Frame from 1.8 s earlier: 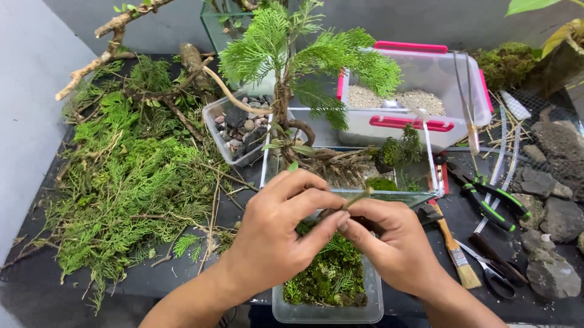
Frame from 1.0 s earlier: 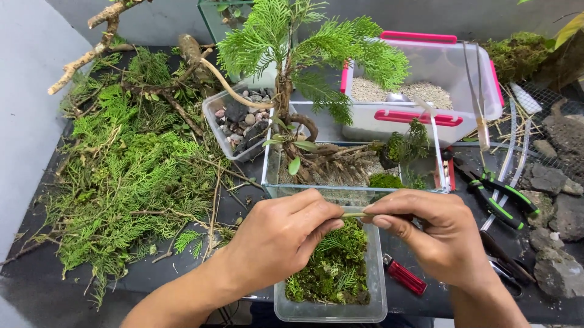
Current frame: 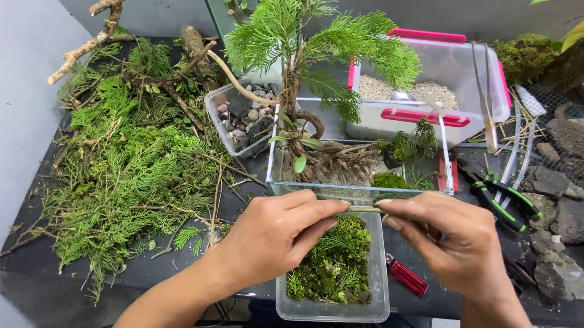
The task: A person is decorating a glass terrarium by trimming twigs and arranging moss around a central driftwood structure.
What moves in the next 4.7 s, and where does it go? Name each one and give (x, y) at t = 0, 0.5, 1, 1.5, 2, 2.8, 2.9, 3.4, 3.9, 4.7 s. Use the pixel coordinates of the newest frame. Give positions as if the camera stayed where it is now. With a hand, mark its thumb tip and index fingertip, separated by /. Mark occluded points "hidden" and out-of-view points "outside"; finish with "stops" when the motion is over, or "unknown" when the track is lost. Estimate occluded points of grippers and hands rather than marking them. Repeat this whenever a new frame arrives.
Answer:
curved greenish twig: (363, 210) (362, 204) (362, 206) (361, 215) (365, 221) (359, 232) (360, 234) (360, 236) (350, 222) (324, 242)
left hand: (331, 222)/(346, 205) (317, 220)/(332, 207) (319, 224)/(332, 209) (323, 229)/(346, 213) (326, 233)/(349, 219) (327, 243)/(353, 231) (328, 245)/(353, 234) (332, 246)/(355, 237) (307, 240)/(313, 228) (333, 249)/(345, 245)
right hand: (385, 224)/(384, 205) (405, 211)/(397, 199) (406, 215)/(398, 203) (389, 229)/(378, 211) (395, 230)/(379, 216) (387, 246)/(363, 231) (389, 248)/(363, 233) (391, 248)/(364, 237) (416, 231)/(404, 214) (360, 265)/(345, 248)

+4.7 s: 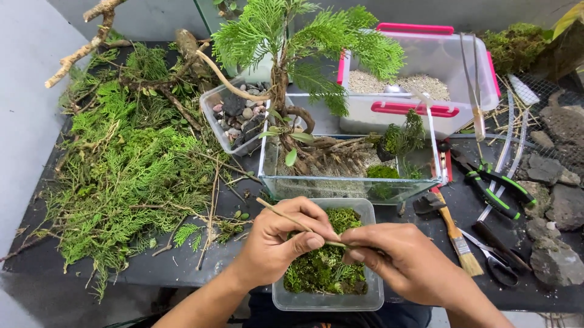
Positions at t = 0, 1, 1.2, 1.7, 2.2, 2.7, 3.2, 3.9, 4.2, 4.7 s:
green and black cutting pliers: (484, 179) (484, 179) (484, 179) (484, 179) (489, 178) (482, 176) (553, 206) (370, 227) (371, 224) (377, 233)
curved greenish twig: (315, 232) (339, 157) (349, 139) (353, 138) (329, 162) (331, 180) (337, 176) (348, 187) (351, 190) (358, 204)
left hand: (321, 238)/(334, 235) (322, 162)/(330, 149) (334, 143)/(338, 134) (332, 141)/(333, 134) (311, 168)/(312, 163) (315, 189)/(315, 182) (323, 186)/(320, 188) (335, 204)/(329, 201) (338, 207)/(332, 209) (341, 217)/(335, 220)
right hand: (352, 255)/(338, 239) (464, 143)/(471, 127) (404, 147)/(406, 123) (391, 149)/(389, 132) (488, 187)/(500, 175) (475, 191)/(498, 167) (544, 222)/(528, 187) (379, 248)/(370, 207) (387, 241)/(373, 201) (382, 258)/(374, 218)

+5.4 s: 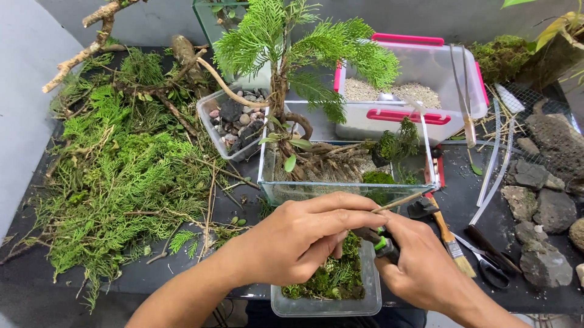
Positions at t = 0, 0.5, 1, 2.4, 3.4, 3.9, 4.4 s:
green and black cutting pliers: (380, 242) (397, 236) (451, 207) (492, 229) (404, 235) (407, 233) (489, 235)
curved greenish twig: (338, 232) (323, 250) hidden hidden (356, 222) (355, 202) (445, 211)
short straight tan twig piece: hidden (377, 175) (393, 212) (423, 225) hidden hidden (418, 230)
left hand: (335, 230)/(383, 223) (328, 218)/(369, 207) (331, 232)/(379, 230) (325, 223)/(352, 185) (344, 184)/(348, 186) (331, 214)/(331, 181) (328, 224)/(335, 210)
right hand: (382, 258)/(362, 221) (390, 262)/(385, 232) (408, 212)/(409, 218) (456, 233)/(455, 233) (371, 236)/(368, 236) (372, 235)/(383, 243) (455, 236)/(460, 234)

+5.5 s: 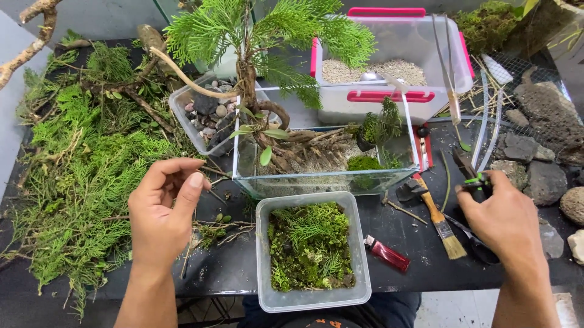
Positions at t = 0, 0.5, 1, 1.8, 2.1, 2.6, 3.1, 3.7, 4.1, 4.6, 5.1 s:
green and black cutting pliers: (473, 179) (495, 180) (480, 180) (494, 187) (497, 186) (494, 190) (481, 199) (386, 223) (378, 217) (380, 212) (379, 209)
long forked brown twig: (212, 169) (212, 169) (212, 169) (212, 178) (179, 177) (41, 152) (125, 165) (272, 210) (307, 214) (327, 230) (340, 239)
left hand: (199, 177)/(199, 165) (184, 178)/(173, 174) (183, 196)/(180, 204) (197, 179)/(206, 165) (182, 182)/(187, 172) (88, 160)/(77, 158) (145, 173)/(146, 174) (274, 224)/(275, 221) (308, 238)/(303, 227) (333, 234)/(325, 224) (335, 228)/(329, 219)
right hand: (461, 189)/(479, 185) (476, 181)/(495, 171) (461, 182)/(483, 171) (473, 187)/(491, 180) (474, 188)/(489, 181) (470, 192)/(484, 183) (453, 202)/(458, 192) (382, 229)/(393, 197) (380, 212)/(394, 189) (381, 199)/(399, 186) (396, 191)/(395, 188)

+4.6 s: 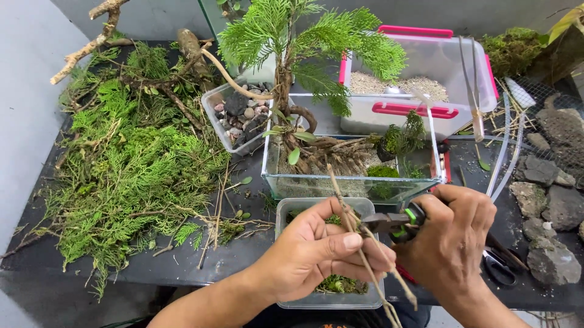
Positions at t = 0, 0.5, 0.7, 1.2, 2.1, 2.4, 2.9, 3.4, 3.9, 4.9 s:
green and black cutting pliers: (401, 222) (400, 220) (405, 222) (396, 241) (414, 235) (484, 219) (570, 233) (578, 218) (580, 141) (419, 91)
long forked brown twig: (354, 232) (366, 243) (383, 244) (414, 265) (417, 236) (422, 218) (465, 239) (463, 243) (470, 175) (398, 125)
short thin brown twig piece: hidden hidden hidden hidden hidden (408, 206) (392, 196) (410, 238) (403, 241) (403, 241)
left hand: (357, 238)/(348, 229) (358, 233)/(352, 225) (356, 246)/(342, 224) (364, 251)/(395, 234) (358, 241)/(389, 226) (343, 227)/(393, 217) (390, 246)/(390, 213) (393, 237)/(421, 224) (367, 212)/(379, 177) (365, 151)/(367, 138)
right hand: (403, 210)/(422, 198) (419, 203)/(418, 201) (376, 225)/(415, 205) (393, 247)/(400, 242) (415, 254)/(398, 223) (449, 229)/(434, 210) (546, 219)/(544, 224) (542, 215)/(537, 218) (518, 156)/(518, 169) (424, 117)/(445, 104)

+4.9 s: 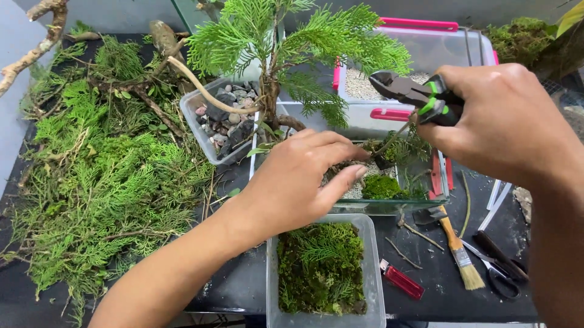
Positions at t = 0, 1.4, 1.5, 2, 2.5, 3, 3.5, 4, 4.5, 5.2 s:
green and black cutting pliers: (422, 97) (385, 113) (391, 110) (388, 115) (434, 94) outside (464, 230) (463, 236) outside (449, 89)
long forked brown twig: (398, 133) (380, 136) (382, 134) (383, 135) (409, 129) (469, 140) (411, 165) (399, 187) (456, 123) (405, 120)
left hand: (363, 172)/(364, 154) (377, 173)/(369, 158) (378, 172)/(367, 156) (381, 175)/(374, 155) (377, 166)/(382, 143) (413, 179)/(408, 172) (355, 198)/(355, 194) (340, 219)/(339, 210) (402, 163)/(405, 154) (391, 141)/(394, 141)
right hand: (427, 127)/(450, 112) (391, 137)/(400, 123) (396, 136)/(401, 130) (395, 136)/(402, 126) (424, 120)/(443, 119) (527, 118)/(514, 116) (446, 251)/(450, 242) (449, 265)/(443, 225) (528, 85)/(528, 87) (426, 102)/(424, 102)

